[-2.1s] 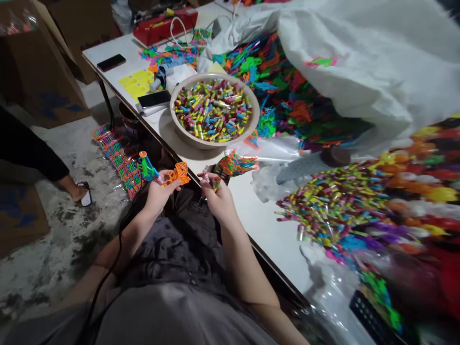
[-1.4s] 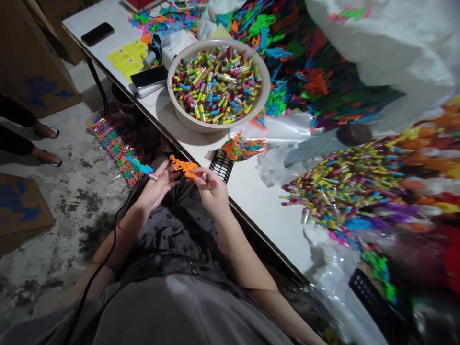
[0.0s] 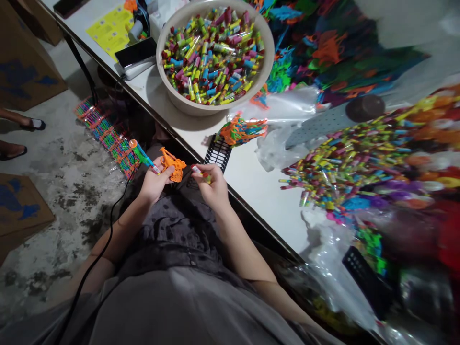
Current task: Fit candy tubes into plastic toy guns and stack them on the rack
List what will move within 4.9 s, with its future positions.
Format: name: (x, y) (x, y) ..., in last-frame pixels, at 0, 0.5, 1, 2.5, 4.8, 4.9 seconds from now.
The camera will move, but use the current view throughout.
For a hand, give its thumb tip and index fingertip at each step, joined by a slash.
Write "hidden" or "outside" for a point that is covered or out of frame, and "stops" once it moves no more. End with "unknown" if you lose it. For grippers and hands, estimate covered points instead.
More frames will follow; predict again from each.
blue and green toy guns with candy tube: (144, 156) (147, 158) (148, 151) (133, 158) (130, 183) (131, 180)
orange plastic toy gun: (173, 165) (176, 165) (176, 163) (158, 161) (157, 179) (159, 176)
green and orange toy guns: hidden hidden hidden (295, 39) (156, 193) (158, 192)
pink and yellow candy tube: (199, 172) (199, 170) (193, 175) hidden (168, 199) (169, 199)
left hand: (178, 166)/(172, 160) (181, 166)/(175, 160) (181, 161)/(176, 158) (161, 161)/(162, 153) (158, 183)/(159, 177) (161, 183)/(162, 178)
right hand: (193, 174)/(195, 169) (191, 172)/(193, 167) (192, 178)/(188, 169) (276, 56)/(276, 59) (186, 176)/(186, 172) (182, 177)/(181, 172)

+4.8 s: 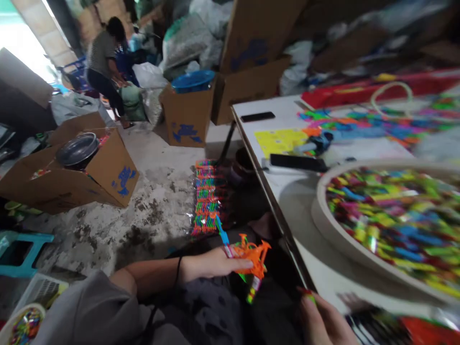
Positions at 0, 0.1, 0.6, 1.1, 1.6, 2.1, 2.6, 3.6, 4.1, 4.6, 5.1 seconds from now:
blue and green toy guns with candy tube: (224, 236) (228, 235) (237, 231) (235, 231) (238, 230) (244, 233) (244, 229) (368, 258) outside (396, 314) (370, 335)
orange plastic toy gun: (256, 260) (260, 260) (259, 259) (257, 257) (252, 257) (260, 261) (256, 253) (343, 281) (419, 316) (416, 310) (416, 310)
green and orange toy guns: (243, 269) (247, 271) (277, 276) (256, 274) (253, 276) (289, 287) (305, 287) outside outside outside outside
pink and yellow candy tube: (253, 289) (253, 291) (252, 291) (249, 286) (241, 285) (254, 287) (251, 274) (306, 278) (370, 312) (380, 314) (380, 314)
yellow-green candy tube: (309, 296) (304, 291) (305, 294) (286, 284) (271, 285) (317, 306) (331, 313) hidden hidden hidden hidden
left hand: (257, 264)/(257, 260) (262, 268)/(260, 263) (269, 273)/(273, 275) (265, 269)/(264, 269) (261, 268)/(259, 265) (268, 275)/(276, 282) (273, 269)/(270, 267) (360, 289)/(352, 286) outside/(449, 324) (395, 317)/(384, 293) (348, 310)/(344, 298)
right hand: (298, 295)/(297, 289) (296, 291)/(291, 283) (305, 297)/(297, 283) (288, 292)/(275, 276) (268, 289)/(258, 279) (320, 315)/(302, 293) (332, 315)/(323, 306) outside outside outside outside

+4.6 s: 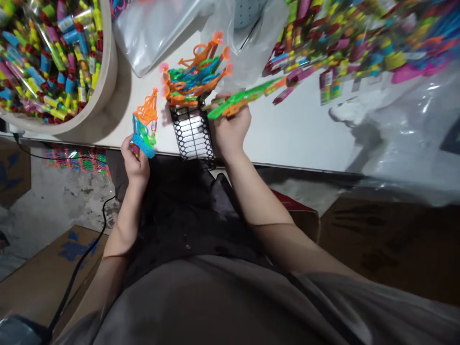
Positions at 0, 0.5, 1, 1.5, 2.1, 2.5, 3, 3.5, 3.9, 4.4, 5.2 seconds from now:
blue and green toy guns with candy tube: (144, 140) (148, 184) (162, 113) (174, 105) (184, 111) (186, 106) (183, 104) hidden hidden hidden hidden
green and orange toy guns: (243, 99) (211, 103) (207, 94) (211, 96) (205, 96) (200, 95) (192, 93) hidden hidden hidden hidden
left hand: (143, 145)/(133, 138) (135, 192)/(132, 183) (167, 125)/(162, 124) (172, 115)/(166, 119) (178, 121)/(173, 122) (179, 116)/(172, 115) (171, 118)/(165, 123) (175, 119)/(170, 119) (172, 129)/(173, 120) (173, 130)/(174, 119) (178, 139)/(168, 121)
right hand: (215, 106)/(208, 95) (202, 106)/(207, 102) (198, 104)/(205, 103) (197, 105)/(207, 106) (197, 108)/(206, 110) (196, 108)/(204, 109) (191, 109)/(200, 110) (197, 117)/(201, 115) (183, 127)/(167, 116) (195, 121)/(167, 115) (194, 105)/(166, 99)

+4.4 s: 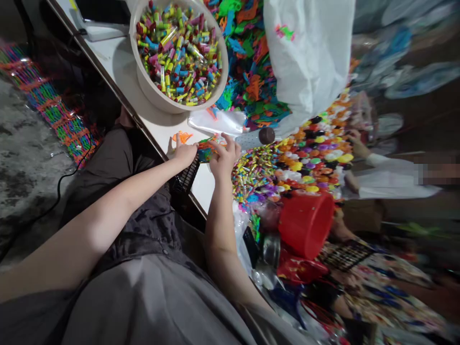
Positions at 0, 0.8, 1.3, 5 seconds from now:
orange plastic toy gun: (181, 138) (181, 138) (181, 138) (125, 169)
left hand: (194, 152)/(196, 149) (195, 158)/(195, 146) (210, 153)/(214, 134) (117, 160)/(120, 161)
right hand: (218, 155)/(208, 142) (226, 149)/(217, 136) (218, 160)/(232, 153) (213, 175)/(208, 174)

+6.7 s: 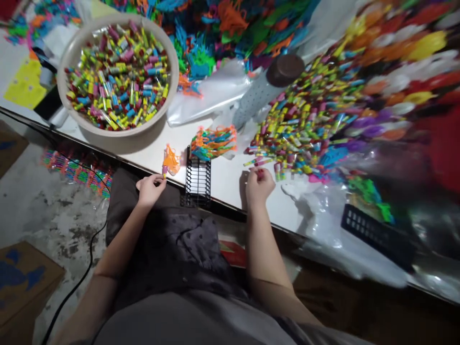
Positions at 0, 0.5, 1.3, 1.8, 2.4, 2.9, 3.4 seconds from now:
orange plastic toy gun: (171, 160) (180, 155) stops
pink candy tube with red cap: (259, 174) (249, 175) (249, 184) (253, 183) (240, 190) (183, 197) (174, 201)
green and blue toy gun pair: hidden hidden hidden hidden (155, 183) (157, 215) (146, 205)
left hand: (164, 180)/(165, 179) (171, 159)/(167, 153) (207, 74)/(206, 45) (209, 68)/(218, 42) (158, 185)/(156, 183) (152, 223)/(154, 225) (144, 211)/(140, 202)
right hand: (256, 169)/(251, 171) (245, 170)/(242, 168) (243, 168)/(241, 172) (245, 170)/(243, 173) (224, 197)/(229, 193) (158, 212)/(165, 209) (152, 218)/(158, 213)

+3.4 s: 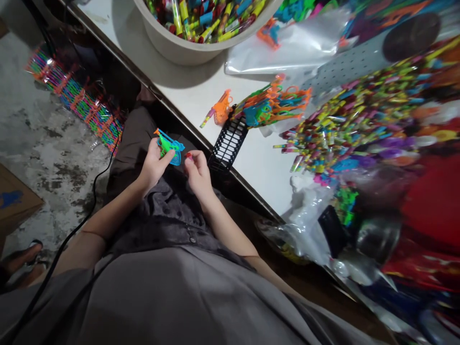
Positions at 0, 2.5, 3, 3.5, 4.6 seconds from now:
pink candy tube with red cap: (190, 157) (199, 114) stops
green and blue toy gun pair: (170, 148) (199, 96) stops
left hand: (175, 150)/(168, 141) (142, 129)/(141, 116) (142, 130)/(141, 117) (133, 125)/(132, 113) (140, 119)/(142, 114)

